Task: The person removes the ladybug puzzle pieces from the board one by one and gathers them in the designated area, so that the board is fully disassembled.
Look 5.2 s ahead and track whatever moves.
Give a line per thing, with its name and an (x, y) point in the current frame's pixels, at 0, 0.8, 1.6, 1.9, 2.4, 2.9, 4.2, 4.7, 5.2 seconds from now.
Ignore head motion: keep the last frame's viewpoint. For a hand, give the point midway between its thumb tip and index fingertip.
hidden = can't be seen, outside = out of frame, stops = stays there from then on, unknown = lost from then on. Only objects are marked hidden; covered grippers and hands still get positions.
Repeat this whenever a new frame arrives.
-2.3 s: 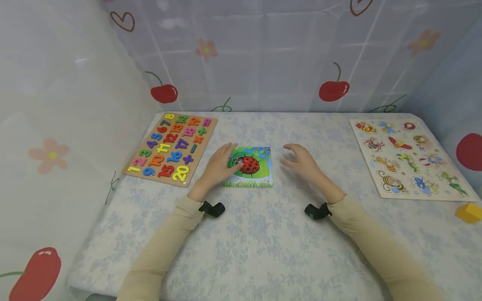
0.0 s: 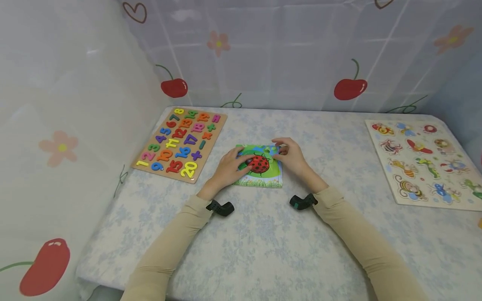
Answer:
blue and green corner puzzle piece: (274, 151) (324, 150) (348, 156) stops
blue, green and red edge puzzle piece: (259, 152) (259, 152) (259, 152) (259, 152) (259, 152) (259, 152) (259, 151) (263, 148) (309, 143)
right hand: (275, 148) (329, 144) (354, 150) (334, 147) (280, 149) (268, 152) (269, 148) (274, 145) (320, 142)

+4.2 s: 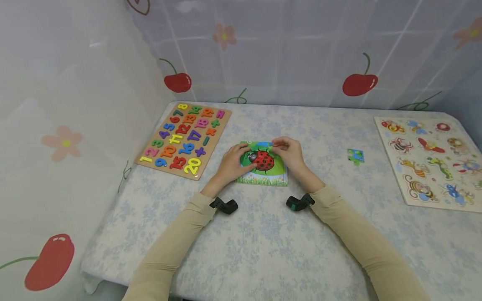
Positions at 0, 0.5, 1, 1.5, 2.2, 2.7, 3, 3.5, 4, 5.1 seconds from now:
blue, green and red edge puzzle piece: (264, 149) (268, 146) (315, 141) (335, 151) stops
green corner puzzle piece with antennae: (252, 149) (252, 149) (252, 149) (252, 149) (252, 149) (252, 149) (252, 149) (252, 149) (247, 149) (274, 146)
right hand: (274, 145) (280, 142) (328, 140) (350, 146) (351, 144) (304, 143) (272, 144) (257, 146) (254, 146) (282, 139)

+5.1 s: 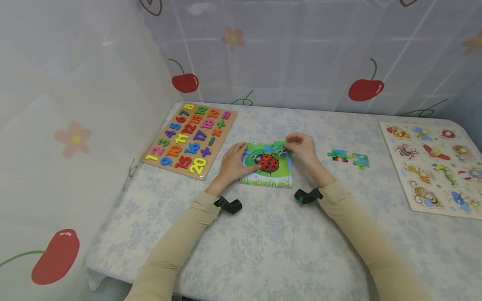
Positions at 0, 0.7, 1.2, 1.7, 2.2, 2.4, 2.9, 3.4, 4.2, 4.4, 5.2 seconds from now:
green corner puzzle piece with antennae: (279, 148) (312, 150) stops
red and light green edge puzzle piece: (282, 166) (282, 166) (282, 166) (282, 166) (282, 166) (282, 166) (281, 163) (284, 158) (361, 178) (365, 181) (364, 182)
right hand: (287, 142) (321, 144) (322, 143) (292, 158) (285, 163) (285, 164) (284, 163) (294, 156) (370, 170) (375, 173) (296, 160)

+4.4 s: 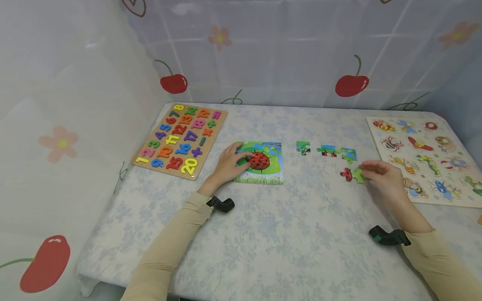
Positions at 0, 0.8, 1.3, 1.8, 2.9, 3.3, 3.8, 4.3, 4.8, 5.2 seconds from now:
red black-spotted center puzzle piece: (259, 162) (259, 162) (257, 161) (257, 161) (293, 156) (330, 168) stops
left hand: (254, 160) (251, 160) (251, 160) (251, 160) (251, 161) (251, 161) (251, 161) (243, 151) stops
right hand: (362, 167) (286, 157) (260, 160) (260, 161) (298, 151) (336, 162) (337, 162) (294, 161) (252, 160) (249, 160)

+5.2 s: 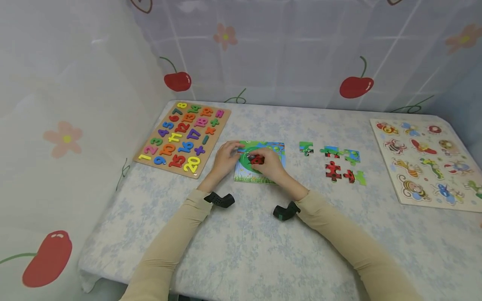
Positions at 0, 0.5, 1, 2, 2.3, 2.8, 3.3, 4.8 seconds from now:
green puzzle piece with ladybug face: (246, 160) (247, 158) (247, 156) (298, 159) (305, 164) (308, 165) hidden hidden
light green and white corner puzzle piece: (276, 176) (276, 176) (276, 176) (276, 176) (276, 176) (276, 176) (276, 176) (297, 169)
left hand: (245, 150) (245, 150) (247, 153) (250, 157) (249, 158) (249, 158) (253, 160) (253, 160)
right hand: (252, 160) (253, 155) (255, 155) (305, 156) (315, 160) (318, 160) (287, 170) (302, 168)

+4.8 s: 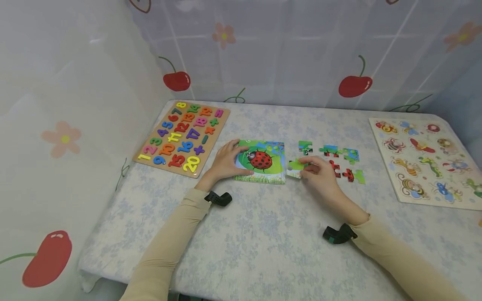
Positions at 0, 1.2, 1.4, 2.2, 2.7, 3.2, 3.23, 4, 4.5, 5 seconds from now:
light green and white corner puzzle piece: (296, 168) (361, 199) stops
green and white grassy edge puzzle piece: (260, 176) (260, 176) (260, 176) (259, 175) (259, 173) (270, 172) (273, 173) (334, 196) stops
right hand: (302, 167) (361, 187) (335, 179) (264, 172) (264, 172) (280, 168) (283, 168) (345, 189) (306, 178) (253, 169)

